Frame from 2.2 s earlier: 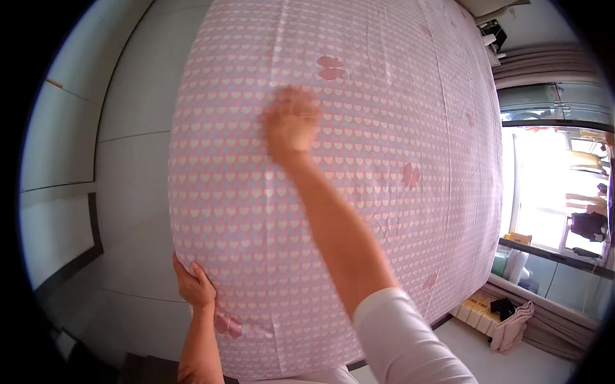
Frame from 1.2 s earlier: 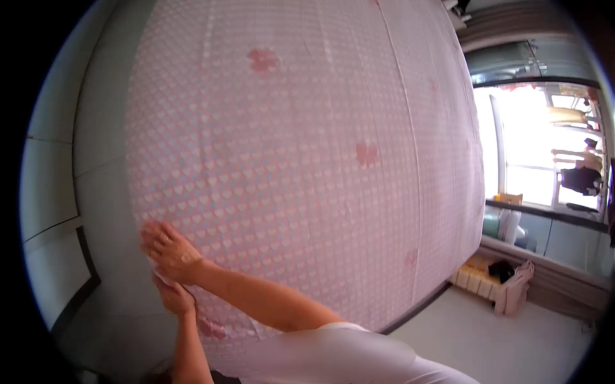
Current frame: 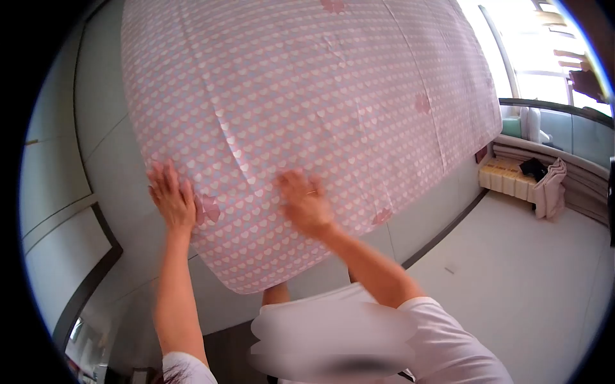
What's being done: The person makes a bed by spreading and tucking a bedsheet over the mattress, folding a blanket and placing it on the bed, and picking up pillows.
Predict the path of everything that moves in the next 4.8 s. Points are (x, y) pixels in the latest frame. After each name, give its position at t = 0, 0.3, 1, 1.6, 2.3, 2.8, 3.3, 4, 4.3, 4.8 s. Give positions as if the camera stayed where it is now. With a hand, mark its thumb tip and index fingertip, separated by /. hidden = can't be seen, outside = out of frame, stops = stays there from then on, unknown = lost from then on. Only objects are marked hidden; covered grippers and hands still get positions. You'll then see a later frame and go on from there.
left hand: (181, 183)/(159, 167) (225, 259)/(203, 240) (389, 186)/(378, 136) (390, 187)/(376, 135) (391, 157)/(359, 139) (483, 106)/(479, 95) (524, 151)/(519, 140) (525, 130)/(516, 122) (527, 121)/(520, 114) (545, 139)/(540, 134)
right hand: (286, 209)/(279, 185) (412, 184)/(427, 180) (465, 163)/(472, 162) (451, 133)/(455, 118) (493, 126)/(497, 129) (498, 117)/(501, 111) (549, 183)/(545, 181) unknown

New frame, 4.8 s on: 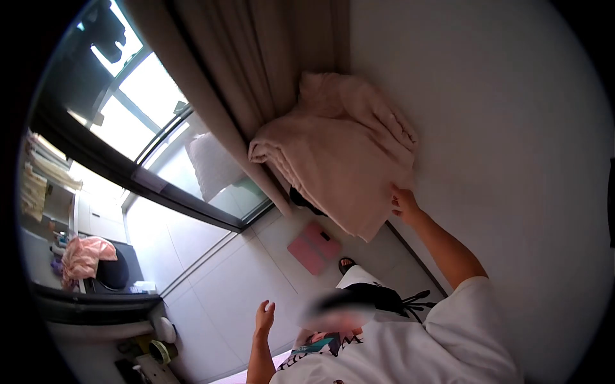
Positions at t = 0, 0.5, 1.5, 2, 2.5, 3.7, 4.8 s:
folded pale pink blanket: (341, 154) (343, 145) (341, 150) (323, 122) (255, 245) outside outside
left hand: (273, 304)/(268, 301) (272, 172)/(272, 168) (306, 123)/(291, 121) (288, 99)/(268, 93) (225, 315)/(196, 301) outside outside
right hand: (388, 183)/(390, 193) (392, 156)/(394, 158) (395, 172)/(405, 177) (392, 144)/(407, 123) (349, 233)/(353, 183) outside outside

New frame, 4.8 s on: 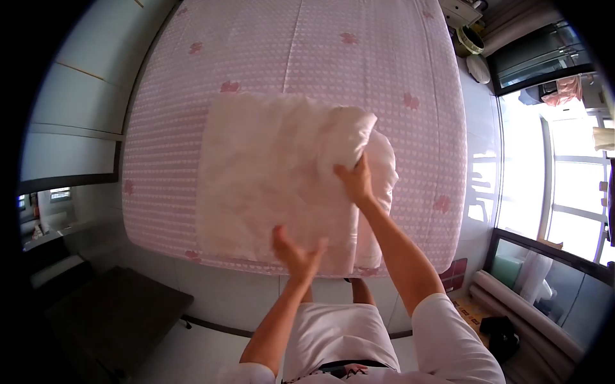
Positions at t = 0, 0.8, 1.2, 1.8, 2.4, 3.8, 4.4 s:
folded pale pink blanket: (288, 180) (295, 184) (299, 179) (303, 181) (303, 180) (311, 170) (311, 170)
left hand: (315, 238)/(277, 226) (291, 198)/(282, 188) (297, 205)/(282, 194) (388, 187)/(373, 164) (221, 212)/(198, 211) (354, 314)/(343, 302) (445, 279)/(436, 270)
right hand: (337, 166)/(349, 152) (384, 143)/(379, 144) (379, 154)/(388, 135) (377, 220)/(376, 218) (371, 219)/(379, 212) (466, 342)/(468, 336) (490, 339)/(489, 338)

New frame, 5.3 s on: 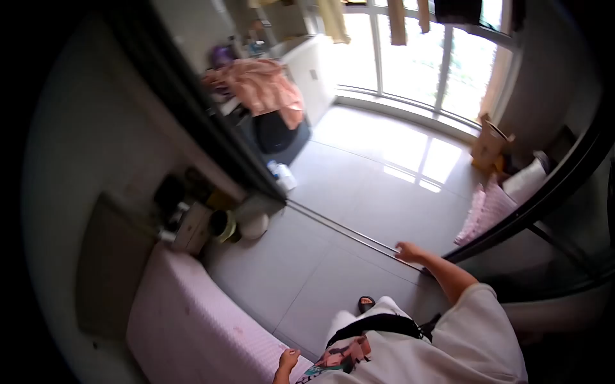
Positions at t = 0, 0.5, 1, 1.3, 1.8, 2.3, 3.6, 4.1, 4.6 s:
pink heart-patterned pillow: (492, 211) (492, 211) (492, 211) (492, 211) (492, 211) (505, 244) (504, 209) (514, 220) (495, 222)
left hand: (300, 350)/(296, 351) (297, 237)/(295, 238) (386, 151)/(384, 153) (443, 148)/(440, 149) (501, 181)/(499, 178) (516, 213)/(508, 210) (518, 170)/(515, 182) (530, 188)/(523, 200) (493, 186)/(486, 197)
right hand: (394, 258)/(396, 249) (436, 190)/(437, 193) (484, 190)/(486, 195) (500, 203)/(502, 212) (502, 237)/(497, 249) (502, 263)/(493, 268) (492, 228)/(486, 227) (514, 239)/(505, 250) (509, 208)/(505, 217)

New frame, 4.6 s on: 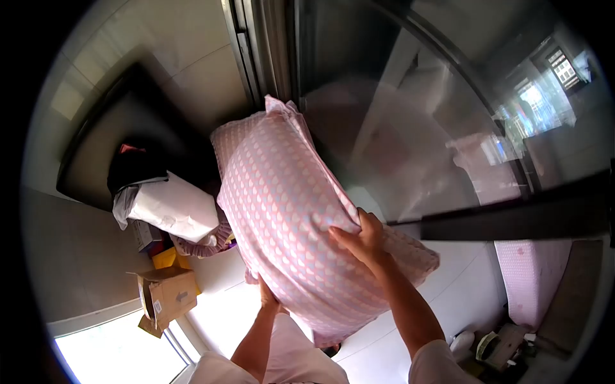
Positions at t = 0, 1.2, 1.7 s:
pink heart-patterned pillow: (303, 226) (419, 382) (396, 381)
pink heart-patterned pillow: (231, 139) (231, 139) (329, 222)
left hand: (257, 271)/(272, 265) (332, 290)/(339, 263) (339, 249)/(343, 228)
right hand: (332, 233)/(351, 227) outside outside

